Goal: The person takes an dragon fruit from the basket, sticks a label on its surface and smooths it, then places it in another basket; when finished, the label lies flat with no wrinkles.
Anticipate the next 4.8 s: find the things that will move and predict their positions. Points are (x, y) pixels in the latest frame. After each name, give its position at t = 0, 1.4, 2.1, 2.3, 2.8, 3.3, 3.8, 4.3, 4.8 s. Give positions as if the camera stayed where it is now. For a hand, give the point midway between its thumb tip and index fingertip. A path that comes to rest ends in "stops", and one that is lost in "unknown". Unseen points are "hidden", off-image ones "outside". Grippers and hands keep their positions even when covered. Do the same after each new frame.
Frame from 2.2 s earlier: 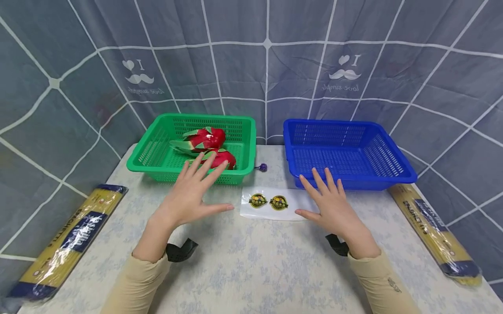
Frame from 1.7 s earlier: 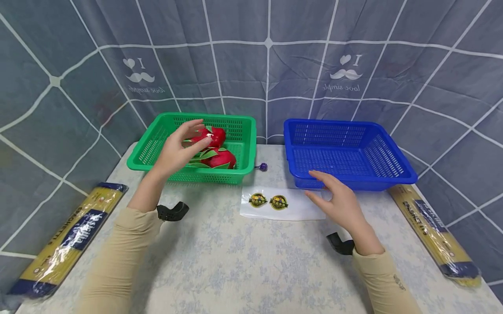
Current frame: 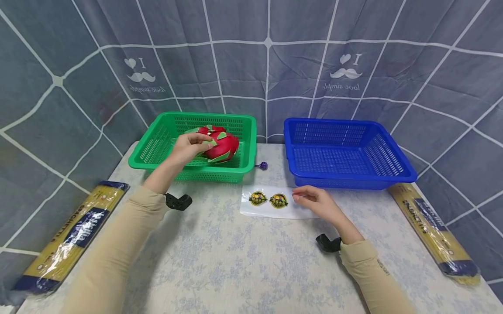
red dragon fruit with green leaves: (221, 147) (272, 210) (275, 224) (274, 226) (273, 230) stops
black and gold sticker label: (278, 201) (278, 201) (278, 201) (278, 201) (278, 201) (278, 201) (278, 201) (279, 201) (292, 201)
left hand: (210, 142) (246, 208) (252, 221) (254, 221) (251, 219) (245, 206) (245, 207) (245, 208) (252, 205)
right hand: (292, 196) (282, 208) (287, 221) (287, 223) (293, 213) (288, 198) (284, 202) (284, 200) (291, 199)

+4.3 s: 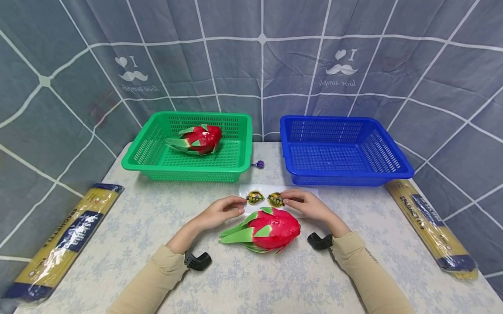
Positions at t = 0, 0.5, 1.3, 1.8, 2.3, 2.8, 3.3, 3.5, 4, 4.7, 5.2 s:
black and gold sticker label: (276, 200) (289, 200) (284, 228) (282, 228) (282, 226) (283, 225) (283, 225) (283, 227) (282, 227) (280, 231) (282, 231)
left hand: (242, 208) (249, 205) (267, 222) (268, 223) (271, 219) (277, 222) (276, 219) (275, 218) (272, 215) (273, 215) (279, 225)
right hand: (281, 199) (288, 198) (282, 220) (279, 221) (275, 213) (274, 213) (274, 211) (274, 216) (274, 213) (274, 220) (278, 222)

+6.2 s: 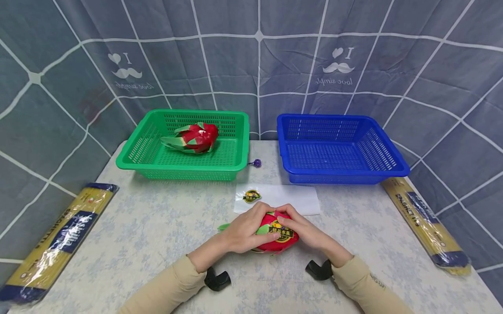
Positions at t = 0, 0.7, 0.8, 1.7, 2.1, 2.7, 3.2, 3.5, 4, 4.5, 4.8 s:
red dragon fruit with green leaves: (270, 232) (270, 233) (270, 233) (268, 235) (268, 233) (287, 234) (326, 148) (321, 147) (316, 158) stops
black and gold sticker label: (281, 231) (280, 233) (281, 233) (278, 234) (279, 232) (299, 230) (344, 154) (329, 150) (322, 157) (324, 161) (324, 161)
left hand: (275, 225) (273, 220) (274, 220) (272, 222) (272, 218) (267, 213) (277, 178) (287, 166) (287, 166) (270, 160) (225, 113)
right hand: (273, 216) (277, 220) (276, 223) (276, 228) (271, 230) (291, 227) (336, 151) (328, 147) (321, 157) (316, 144) (277, 147)

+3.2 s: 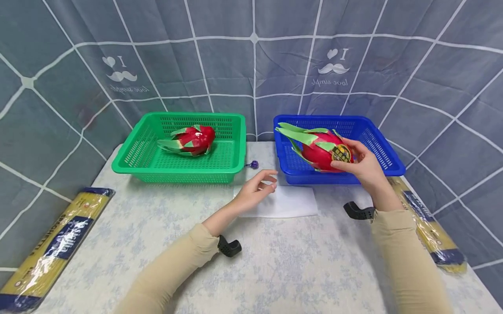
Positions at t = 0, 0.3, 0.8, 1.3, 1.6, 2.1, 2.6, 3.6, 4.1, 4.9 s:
red dragon fruit with green leaves: (322, 149) (317, 148) (313, 159) stops
red dragon fruit with green leaves: (194, 140) (194, 140) (194, 140) (194, 140) (194, 140) (194, 140) (195, 141) (195, 141) (188, 128) (255, 168)
black and gold sticker label: (340, 154) (325, 151) (318, 158) (321, 161) stops
left hand: (274, 179) (284, 167) (284, 167) (267, 162) (221, 115) (191, 104) (189, 120) (193, 126) (183, 111) (256, 171)
right hand: (332, 151) (324, 148) (318, 158) (313, 144) (274, 149) (238, 164) (238, 164) (237, 164) (238, 162) (270, 158)

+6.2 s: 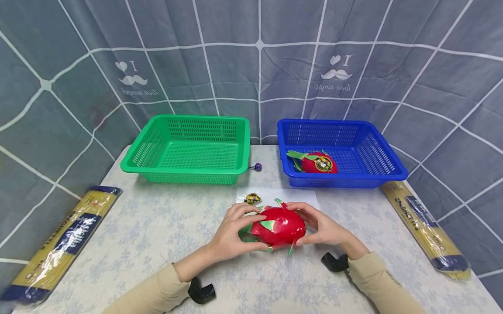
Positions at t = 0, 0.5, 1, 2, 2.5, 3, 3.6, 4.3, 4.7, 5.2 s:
black and gold sticker label: (252, 199) (252, 199) (252, 199) (252, 199) (252, 199) (251, 199) (250, 198) (276, 192) (280, 217) (289, 233)
left hand: (264, 233) (260, 226) (255, 221) (236, 206) (236, 207) (236, 208) (236, 208) (252, 198) (272, 215) (279, 229)
right hand: (289, 225) (288, 223) (290, 222) (272, 193) (262, 199) (259, 202) (260, 198) (287, 198) (289, 215) (295, 232)

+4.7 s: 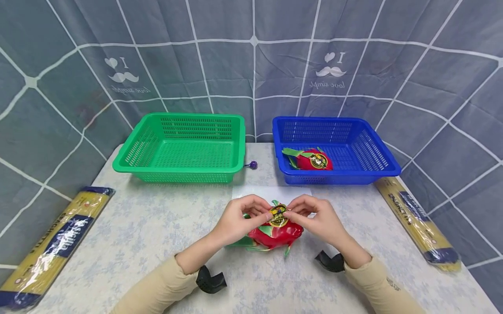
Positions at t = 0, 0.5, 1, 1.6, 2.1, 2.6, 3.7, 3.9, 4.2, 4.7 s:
black and gold sticker label: (277, 215) (285, 231) (282, 224) (282, 225) (281, 224) (278, 219) (277, 217) (278, 220) stops
left hand: (269, 214) (276, 227) (273, 221) (273, 224) (276, 217) (275, 217) (267, 207) stops
right hand: (285, 213) (292, 230) (287, 222) (286, 222) (286, 220) (274, 208) (271, 213) (271, 215) (272, 214) (274, 209)

